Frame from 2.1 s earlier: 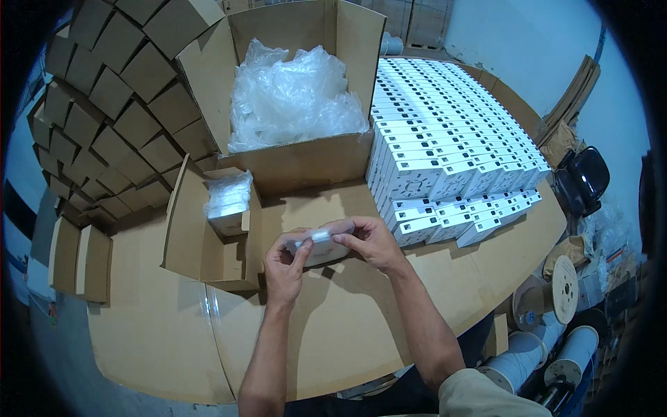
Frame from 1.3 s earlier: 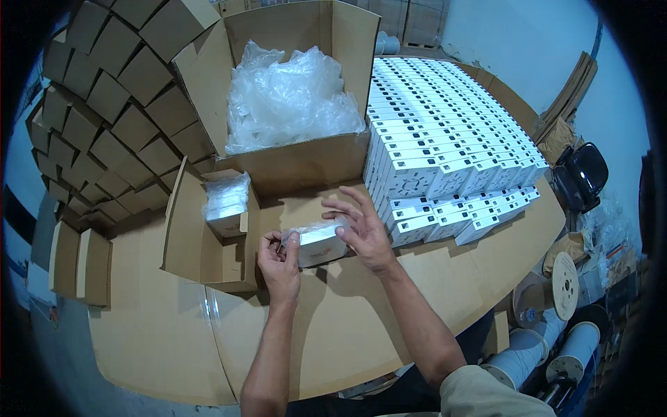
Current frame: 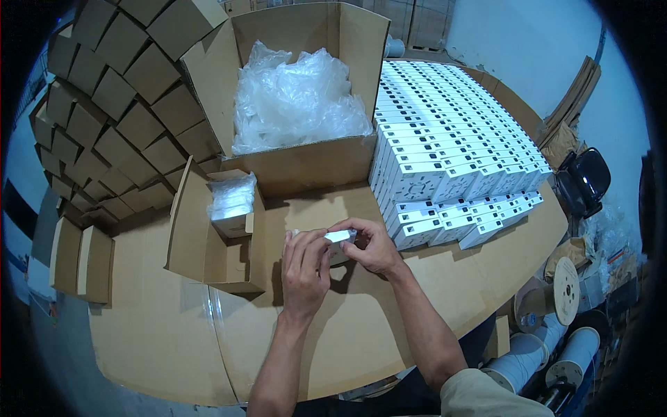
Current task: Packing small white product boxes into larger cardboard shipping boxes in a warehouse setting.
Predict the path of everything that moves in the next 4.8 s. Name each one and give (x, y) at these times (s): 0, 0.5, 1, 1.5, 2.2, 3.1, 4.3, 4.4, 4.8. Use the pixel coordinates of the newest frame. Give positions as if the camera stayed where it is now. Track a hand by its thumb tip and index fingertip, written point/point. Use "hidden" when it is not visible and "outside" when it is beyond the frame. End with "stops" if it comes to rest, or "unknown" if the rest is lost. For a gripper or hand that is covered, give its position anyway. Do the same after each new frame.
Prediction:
white product box in clear plastic bag: (331, 246) (327, 249) (327, 247) (260, 201) (232, 212) (235, 225) stops
left hand: (326, 254)/(326, 241) (324, 254)/(311, 236) (327, 253)/(313, 240) (333, 299)/(307, 270) (334, 318)/(310, 288) unknown
right hand: (344, 245)/(332, 232) (348, 249)/(339, 235) (350, 245)/(341, 233) (293, 214)/(290, 196) (263, 212)/(255, 195) (257, 222)/(252, 219) (474, 246)/(478, 228) (485, 246)/(490, 227) (486, 251)/(491, 234)

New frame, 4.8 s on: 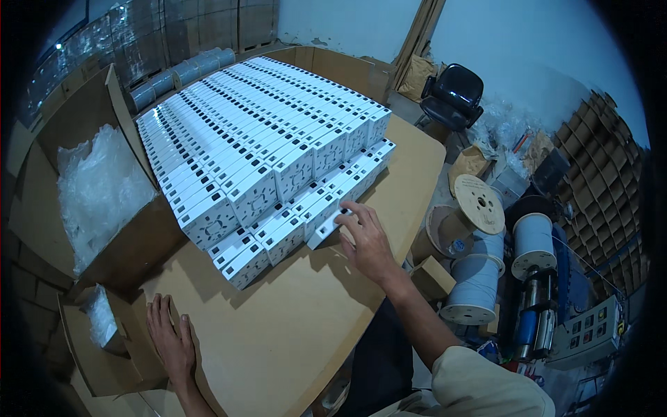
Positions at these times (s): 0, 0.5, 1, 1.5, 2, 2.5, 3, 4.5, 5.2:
white product box with red logo: (328, 228) (328, 262) (201, 321) (157, 296) (161, 294) (164, 296) (152, 299) stops
clear plastic bag: hidden hidden hidden hidden hidden hidden hidden (64, 158) (52, 203)
left hand: (181, 319)/(166, 300) (187, 321)/(185, 310) (177, 316)/(197, 315) (161, 308)/(153, 296) (165, 313)/(150, 298) (167, 315)/(150, 298) (136, 307)/(121, 290) (50, 169)/(50, 173) (32, 216)/(46, 215)
right hand: (346, 235)/(339, 218) (345, 263)/(333, 248) (226, 318)/(207, 307) (182, 289)/(178, 287) (190, 289)/(191, 276) (196, 289)/(192, 274) (211, 282)/(196, 261) (208, 284)/(198, 268) (215, 278)/(205, 264)

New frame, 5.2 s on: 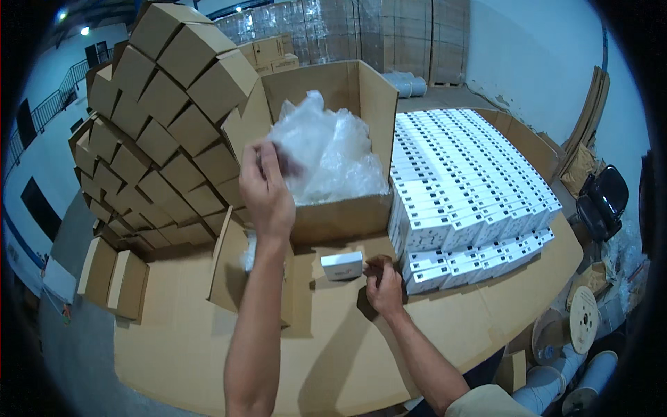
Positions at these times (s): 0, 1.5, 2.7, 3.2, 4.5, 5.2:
clear plastic bag: (299, 146) (342, 320) (348, 294) (334, 304) stops
left hand: (267, 141)/(281, 150) (329, 297)/(328, 295) (312, 293)/(315, 299) (308, 289)/(314, 295) (338, 302)/(321, 287) (339, 303)/(326, 289)
right hand: (374, 276)/(373, 261) (356, 288)/(359, 274) (383, 272)/(375, 280) (360, 285)/(359, 286) (346, 299)/(346, 287) (342, 303)/(345, 293)

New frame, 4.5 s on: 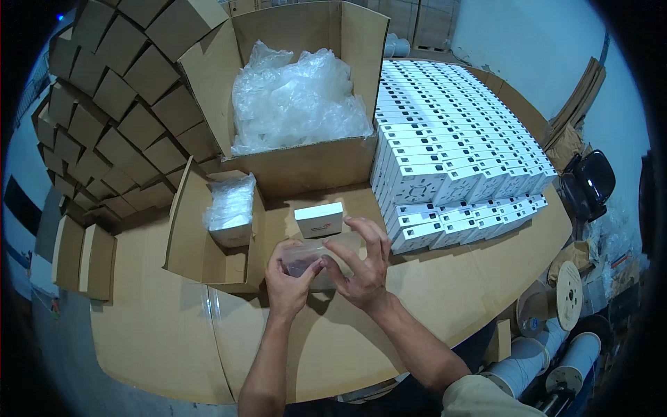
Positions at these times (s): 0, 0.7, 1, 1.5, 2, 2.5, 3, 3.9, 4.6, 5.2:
white product box with red logo: (319, 220) (319, 220) (319, 220) (319, 220) (319, 220) (318, 218) (329, 194) (331, 199) (323, 213) (321, 218)
left hand: (322, 261)/(302, 245) (323, 263)/(308, 247) (331, 275)/(318, 260) (334, 274)/(320, 262) (329, 275)/(317, 262) (327, 274)/(311, 261) (327, 274)/(314, 260) (326, 273)/(314, 259) (323, 270)/(309, 258) (322, 270)/(309, 255)
right hand: (331, 257)/(332, 243) (327, 262)/(330, 251) (333, 259)/(334, 256) (319, 247)/(322, 244) (374, 209)/(362, 201) (340, 227)/(332, 210) (350, 214)/(362, 203) (356, 214)/(368, 204) (349, 220)/(359, 208) (348, 223)/(359, 211)

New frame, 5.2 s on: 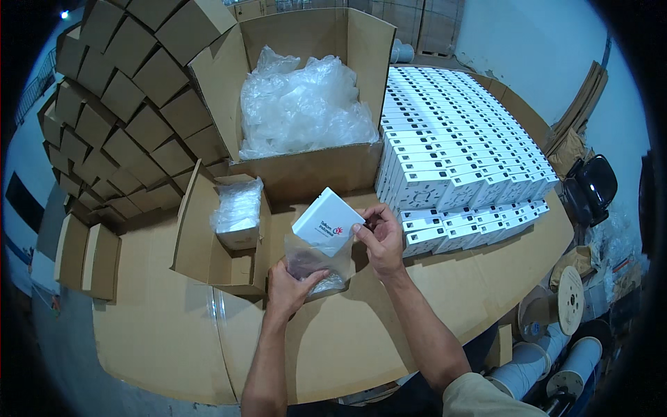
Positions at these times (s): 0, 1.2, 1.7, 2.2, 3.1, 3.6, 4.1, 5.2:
white product box with red logo: (327, 222) (319, 243) (321, 254) (328, 252) (327, 244) stops
clear plastic bag: (318, 264) (317, 263) (322, 262) (328, 250) (326, 243) stops
left hand: (327, 273)/(314, 259) (310, 248)/(309, 248) (292, 242)/(306, 236) (291, 239)/(301, 218) (320, 244)/(318, 236) (315, 232)/(309, 239) (312, 230)/(305, 233) (334, 245)/(337, 231)
right hand: (354, 228)/(365, 216) (340, 233)/(343, 218) (338, 234)/(330, 230) (351, 225)/(335, 223) (340, 246)/(332, 231) (340, 234)/(350, 238) (345, 232)/(348, 210) (348, 238)/(343, 226)

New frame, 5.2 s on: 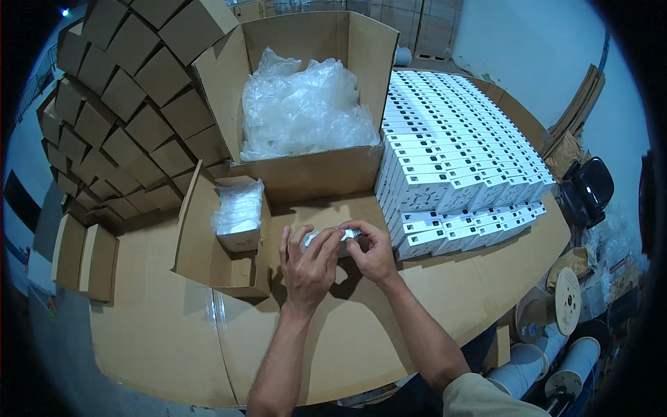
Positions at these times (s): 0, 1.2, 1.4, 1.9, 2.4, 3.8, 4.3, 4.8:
white product box with red logo: (329, 243) (328, 228) (304, 206) (243, 226) (236, 239) (228, 239) hidden hidden
clear plastic bag: (328, 242) (326, 227) (301, 204) (239, 226) (234, 236) (228, 236) hidden hidden
left hand: (335, 247)/(338, 233) (332, 270)/(303, 242) (338, 307)/(308, 276) unknown
right hand: (348, 240)/(343, 228) (351, 230)/(347, 217) (335, 215)/(333, 201) (268, 227)/(262, 212) (259, 237)/(245, 229) (482, 271)/(480, 265) (532, 228)/(537, 211) (536, 228)/(539, 214)

